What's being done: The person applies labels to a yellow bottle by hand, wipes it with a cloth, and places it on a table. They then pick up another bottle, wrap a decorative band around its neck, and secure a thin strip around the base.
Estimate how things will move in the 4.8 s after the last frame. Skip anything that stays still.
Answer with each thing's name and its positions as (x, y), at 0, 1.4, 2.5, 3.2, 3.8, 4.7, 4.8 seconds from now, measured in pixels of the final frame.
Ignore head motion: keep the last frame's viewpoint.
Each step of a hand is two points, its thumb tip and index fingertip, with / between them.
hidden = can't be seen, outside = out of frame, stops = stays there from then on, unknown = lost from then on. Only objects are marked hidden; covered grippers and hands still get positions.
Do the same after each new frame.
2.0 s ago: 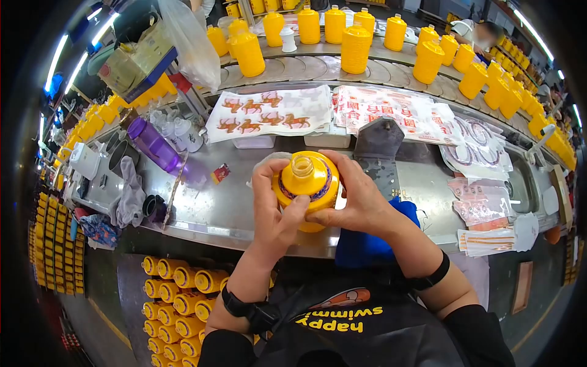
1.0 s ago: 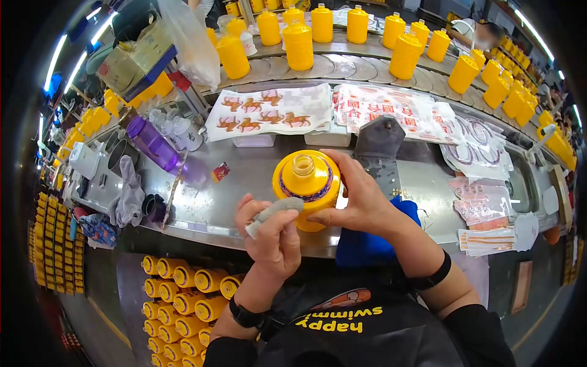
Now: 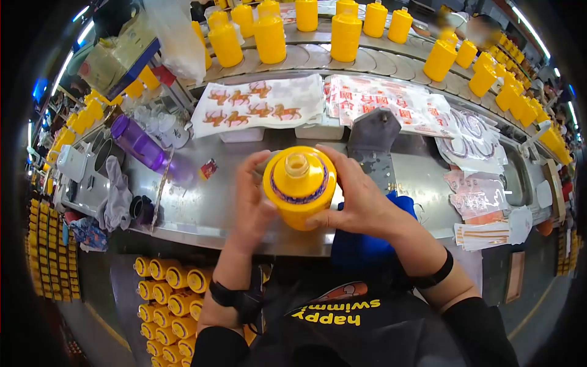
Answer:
yellow embossed bottle with purple neck band: (300, 186) (390, 175) (389, 178) stops
brown horse decal: (260, 90) (260, 90) (276, 82) (408, 168) (399, 168) stops
left hand: (269, 197)/(266, 153) (380, 210)/(384, 174) (275, 76)/(271, 73) (396, 156)/(388, 156) (392, 152)/(374, 126) stops
right hand: (309, 225)/(319, 148) (420, 184)/(408, 167) (439, 173)/(436, 159) (436, 166)/(434, 145) (413, 164)/(408, 144) stops

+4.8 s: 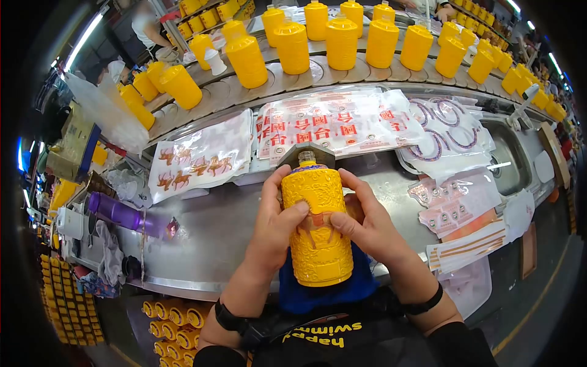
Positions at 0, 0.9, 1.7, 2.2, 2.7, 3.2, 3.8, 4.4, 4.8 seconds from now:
right hand: (331, 218)/(339, 178) (332, 213)/(339, 174) (335, 212)/(340, 177) (337, 212)/(340, 175) (335, 214)/(339, 174) (333, 215)/(338, 175) (341, 205)/(341, 173) (335, 205)/(339, 171) (333, 204)/(336, 172)

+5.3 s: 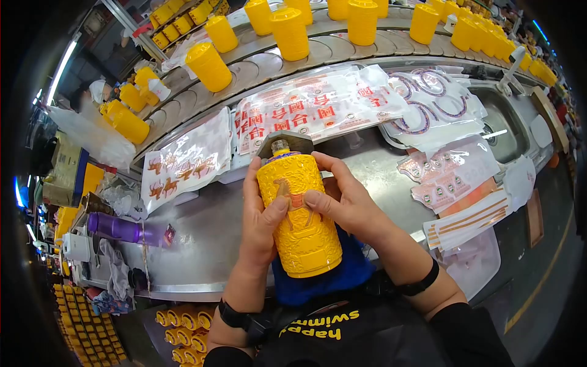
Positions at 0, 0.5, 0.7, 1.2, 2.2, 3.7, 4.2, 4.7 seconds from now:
tan squeegee card: hidden hidden hidden hidden (338, 183) (293, 197) hidden hidden
left hand: (283, 198)/(262, 160) (283, 200)/(262, 160) (284, 200)/(262, 160) (285, 201)/(264, 158) (281, 198)/(264, 158) (321, 279)/(300, 238) (319, 268)/(267, 214) (323, 264)/(273, 213)
right hand: (307, 198)/(313, 159) (317, 188)/(315, 157) (317, 189)/(315, 158) (323, 184)/(315, 160) (345, 191)/(341, 175) (296, 179)/(297, 165) (301, 243)/(299, 230) (326, 242)/(318, 230)

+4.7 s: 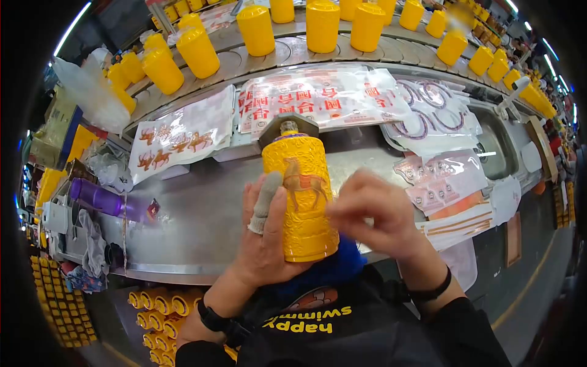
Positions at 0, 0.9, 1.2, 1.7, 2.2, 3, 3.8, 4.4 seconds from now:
yellow embossed bottle with purple neck band: (300, 196) (307, 196) (300, 196) (291, 196) (314, 194) (301, 195) (290, 197) (297, 197)
white decal sheet with small red lettering: (505, 198) (505, 198) (505, 198) (505, 198) (500, 197) (499, 199) (488, 153) (513, 145)
left hand: (320, 250)/(281, 190) (304, 254)/(269, 205) (300, 250)/(267, 206) (288, 244)/(256, 197) (315, 255)/(279, 202) (300, 251)/(260, 194) (295, 257)/(248, 201) (299, 253)/(259, 197)
right hand: (332, 225)/(328, 211) (479, 140)/(468, 133) (460, 111)/(447, 102) (518, 165)/(517, 163) (519, 199)/(513, 201) (520, 199)/(521, 200) (496, 150)/(494, 145) (514, 145)/(513, 147)

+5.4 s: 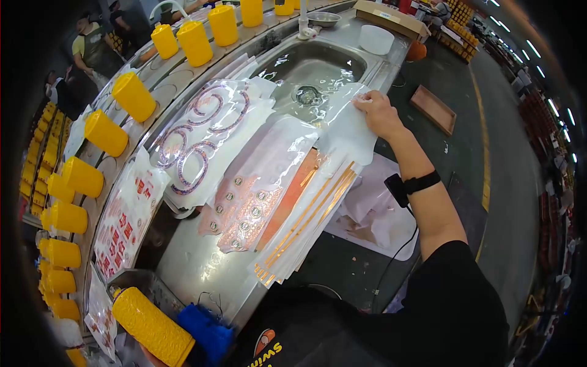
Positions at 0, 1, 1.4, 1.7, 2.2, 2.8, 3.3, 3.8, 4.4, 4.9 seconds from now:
yellow embossed bottle with purple neck band: (151, 326) (152, 326) (153, 324) (153, 327) (149, 335) (142, 342) (144, 337) stops
brown horse decal: hidden hidden hidden (145, 336) (141, 337) (133, 336) (136, 331) stops
left hand: (175, 362)/(140, 343) (173, 361)/(140, 342) (179, 360)/(144, 340) (190, 353)/(142, 341) (192, 360)/(139, 342) (154, 353)/(123, 332) (154, 354)/(126, 329) stops
right hand: (366, 109)/(352, 104) (329, 118)/(327, 116) (327, 109)/(328, 106) (293, 101)/(292, 97) (155, 346)/(149, 348) (153, 348)/(145, 346) (158, 343)/(157, 330) (159, 343)/(157, 329) (159, 341)/(157, 328) (158, 333)/(150, 321)

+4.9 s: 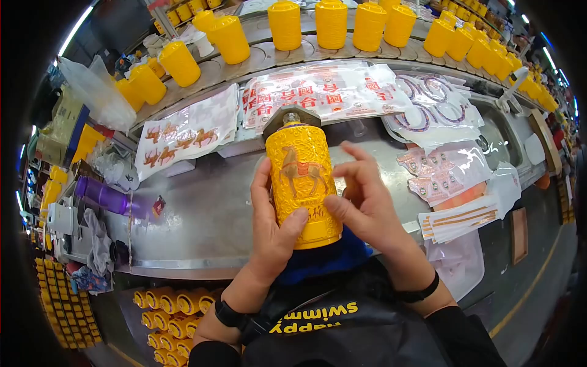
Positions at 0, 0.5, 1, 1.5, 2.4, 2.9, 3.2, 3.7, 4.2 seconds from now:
yellow embossed bottle with purple neck band: (304, 184) (304, 184) (305, 186) (300, 186) (327, 193) (323, 189) (322, 188) (317, 188) (333, 204)
brown horse decal: (302, 171) (301, 169) (303, 171) (301, 172) (312, 176) (305, 173) (304, 173) (299, 172) (316, 186)
tan squeegee card: hidden (342, 210) (336, 193) (336, 219) hidden hidden hidden hidden hidden
left hand: (304, 209)/(271, 159) (303, 210)/(269, 160) (302, 210)/(267, 161) (315, 254)/(301, 220) (325, 242)/(297, 198) (322, 244)/(289, 198) (320, 245)/(286, 199) (313, 242)/(285, 198) (334, 260)/(313, 210)
right hand: (333, 197)/(340, 180) (347, 201)/(347, 184) (341, 207)/(338, 193) (337, 204)/(335, 195) (493, 222)/(489, 208) (476, 230)/(475, 222) (467, 228)/(470, 217) (464, 233)/(469, 230) (466, 235)/(470, 234)

